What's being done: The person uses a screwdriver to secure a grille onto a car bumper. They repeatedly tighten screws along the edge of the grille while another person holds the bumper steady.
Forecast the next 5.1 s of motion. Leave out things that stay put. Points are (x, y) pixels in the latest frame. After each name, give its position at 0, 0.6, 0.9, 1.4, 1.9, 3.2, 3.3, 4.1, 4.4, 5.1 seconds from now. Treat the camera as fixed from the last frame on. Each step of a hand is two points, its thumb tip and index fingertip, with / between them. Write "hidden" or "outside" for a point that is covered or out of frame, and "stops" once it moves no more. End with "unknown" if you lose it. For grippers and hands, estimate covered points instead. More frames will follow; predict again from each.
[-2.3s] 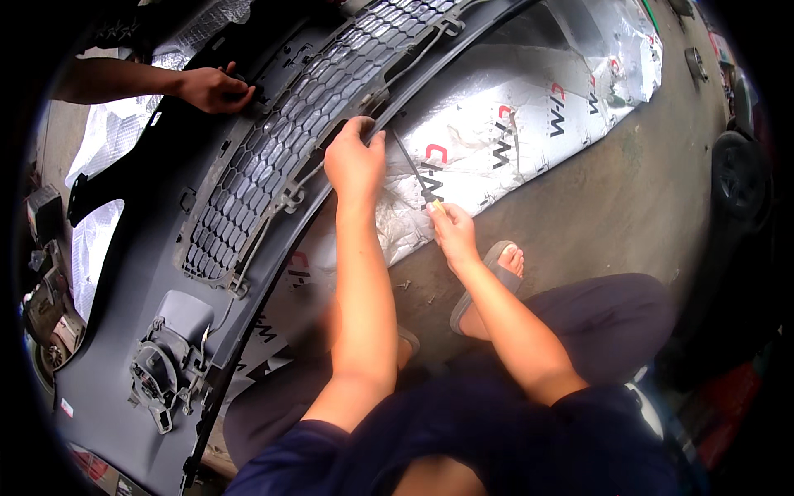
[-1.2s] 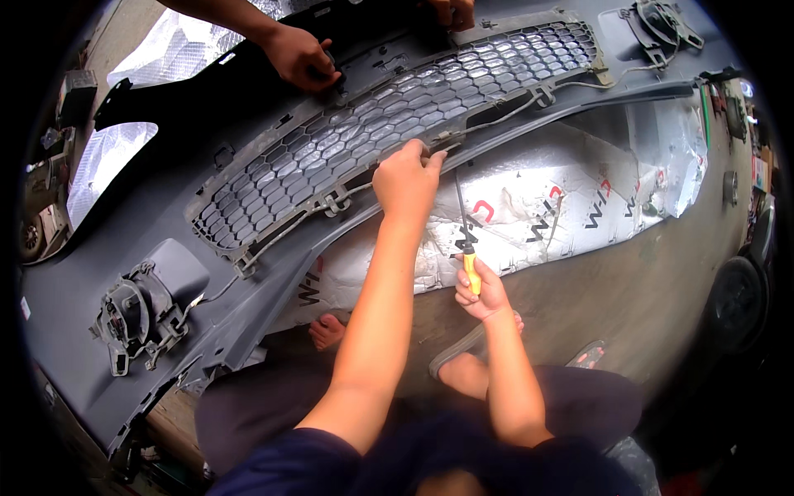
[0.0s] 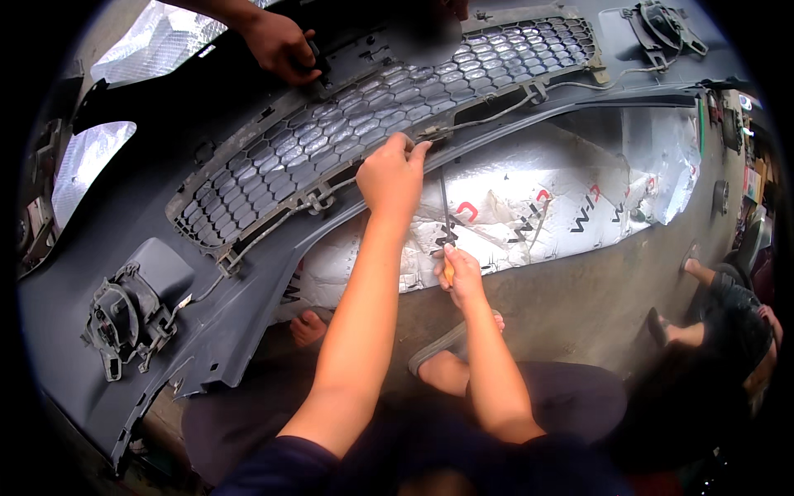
screwdriver with yellow-orange handle: (448, 236) (451, 227) (451, 227) (449, 228) (447, 207) (436, 217) stops
black car bumper with honeycomb grille: (385, 109) (396, 101) (380, 92) (387, 97) (424, 98) (419, 100) (416, 100) (413, 97) (426, 124) (426, 124)
left hand: (426, 147)/(409, 155) (432, 147)/(417, 140) (426, 166)/(403, 149) (427, 164)/(405, 158) (425, 22)/outside (409, 169)/(396, 156) (409, 169)/(396, 155) (409, 179)/(401, 143) (387, 146)/(355, 128) (248, 117)/(323, 81)
right hand: (445, 246)/(435, 259) (535, 179)/(543, 162) (504, 211)/(507, 195) (457, 259)/(459, 242) (448, 237)/(449, 229) (436, 239)/(447, 229) (436, 238)/(447, 229) (445, 232)/(455, 228) (454, 218)/(459, 219) (447, 226)/(458, 218)

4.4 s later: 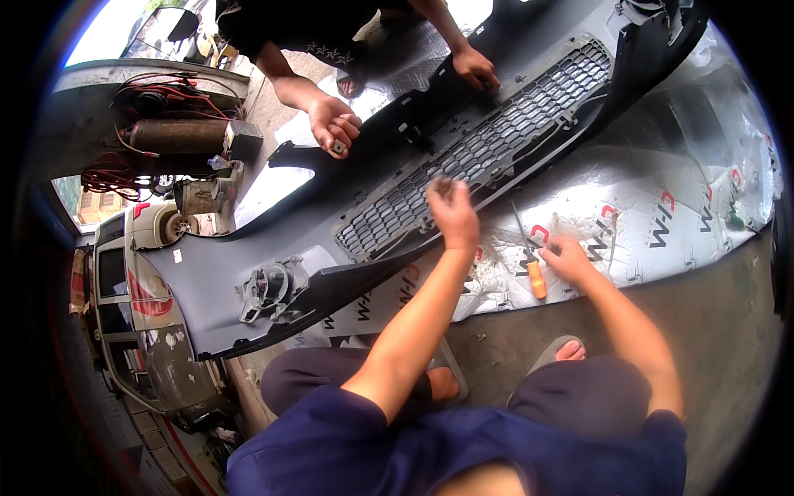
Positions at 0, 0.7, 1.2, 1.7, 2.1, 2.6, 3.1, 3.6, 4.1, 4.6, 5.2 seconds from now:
screwdriver with yellow-orange handle: (528, 253) (529, 255) (580, 329) (605, 334) (623, 337) (620, 328) (611, 311) (603, 304) (590, 296) (570, 229) (539, 168)
black car bumper with honeycomb grille: (465, 161) (465, 161) (463, 167) (470, 157) (438, 200) stops
small metal clip: (339, 148) (339, 148) (339, 148) (339, 148) (339, 148) (339, 148) (339, 148) (339, 148) (339, 148) (402, 172) (477, 206)
left hand: (458, 183)/(442, 176) (372, 163)/(407, 145) (485, 235)/(471, 214) (489, 211)/(480, 205) (430, 161)/(446, 161) (562, 281)/(570, 265) (562, 275)/(566, 265) (523, 228)/(530, 232) (520, 272)/(516, 250) (523, 276)/(525, 266) (483, 209)/(483, 201)
right hand: (540, 252)/(550, 257) (534, 258)/(548, 255) (578, 348)/(587, 343) (630, 375)/(634, 381) (617, 339)/(622, 347) (613, 328)/(615, 342) (603, 317)/(610, 327) (595, 311)/(604, 321) (589, 305)/(598, 309) (574, 247)/(579, 234) (565, 162)/(563, 159)

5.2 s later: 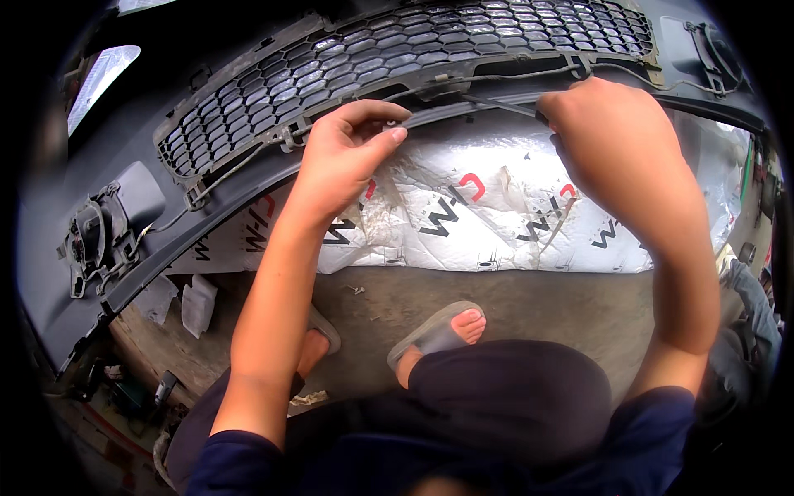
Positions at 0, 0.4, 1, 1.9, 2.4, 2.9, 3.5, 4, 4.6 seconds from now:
screwdriver with yellow-orange handle: (531, 113) (526, 154) (516, 154) (513, 154) stops
left hand: (402, 133)/(404, 117) (410, 119)/(402, 106) (418, 138)/(411, 105) (435, 159)/(413, 97) (433, 157)/(415, 96) (440, 154)/(429, 96) (434, 150)/(418, 94) (437, 142)/(430, 94) (433, 132)/(432, 88)
right hand: (578, 130)/(575, 121) (539, 183)/(544, 154) (527, 183)/(533, 158) (521, 181)/(528, 158) (522, 180)/(530, 158) (520, 180)/(529, 160) (519, 179)/(528, 161) (518, 177)/(526, 161) (518, 179)/(528, 176)

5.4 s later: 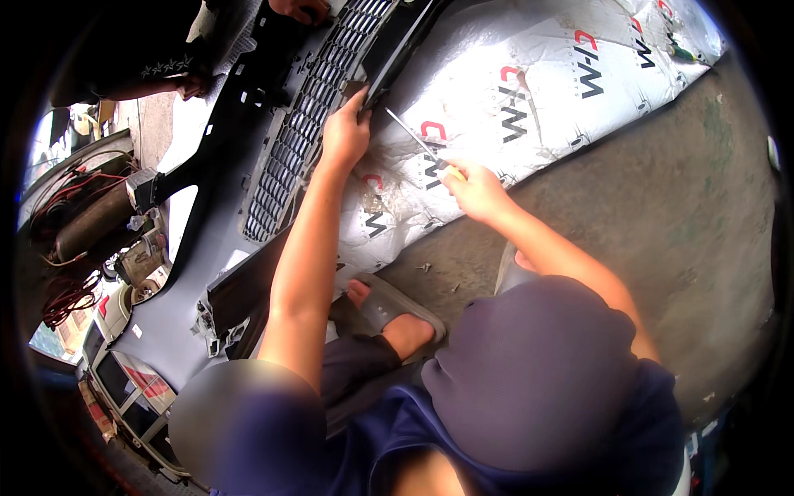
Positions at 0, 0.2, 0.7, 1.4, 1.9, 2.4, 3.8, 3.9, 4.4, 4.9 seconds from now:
right hand: (443, 176)/(444, 167) (438, 172)/(441, 160) (436, 173)/(437, 161) (433, 173)/(440, 153) (426, 168)/(432, 157) (437, 167)/(433, 166) (446, 177)/(453, 165) (444, 177)/(448, 165) (444, 177)/(446, 173) (444, 178)/(446, 176)

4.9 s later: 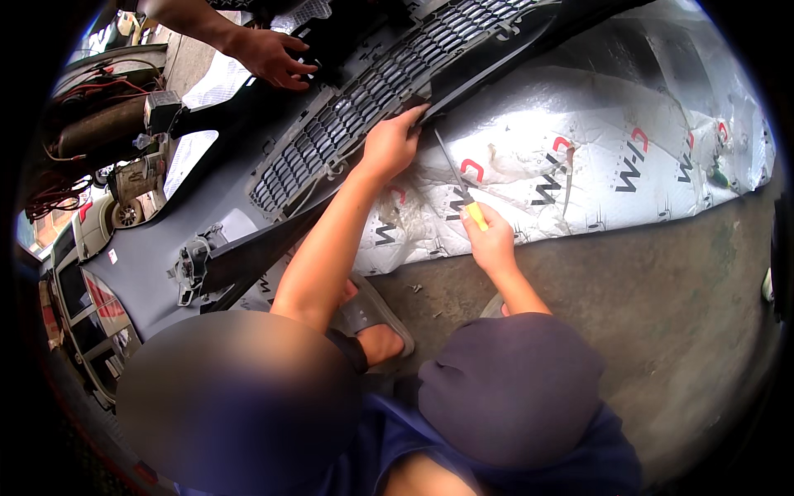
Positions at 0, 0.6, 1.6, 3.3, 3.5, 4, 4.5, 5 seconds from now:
right hand: (464, 214)/(466, 211) (459, 217)/(471, 199) (467, 211)/(470, 200) (469, 207)/(451, 204) (461, 211)/(473, 200) (459, 208)/(469, 194) (459, 213)/(473, 197) (453, 211)/(464, 195)

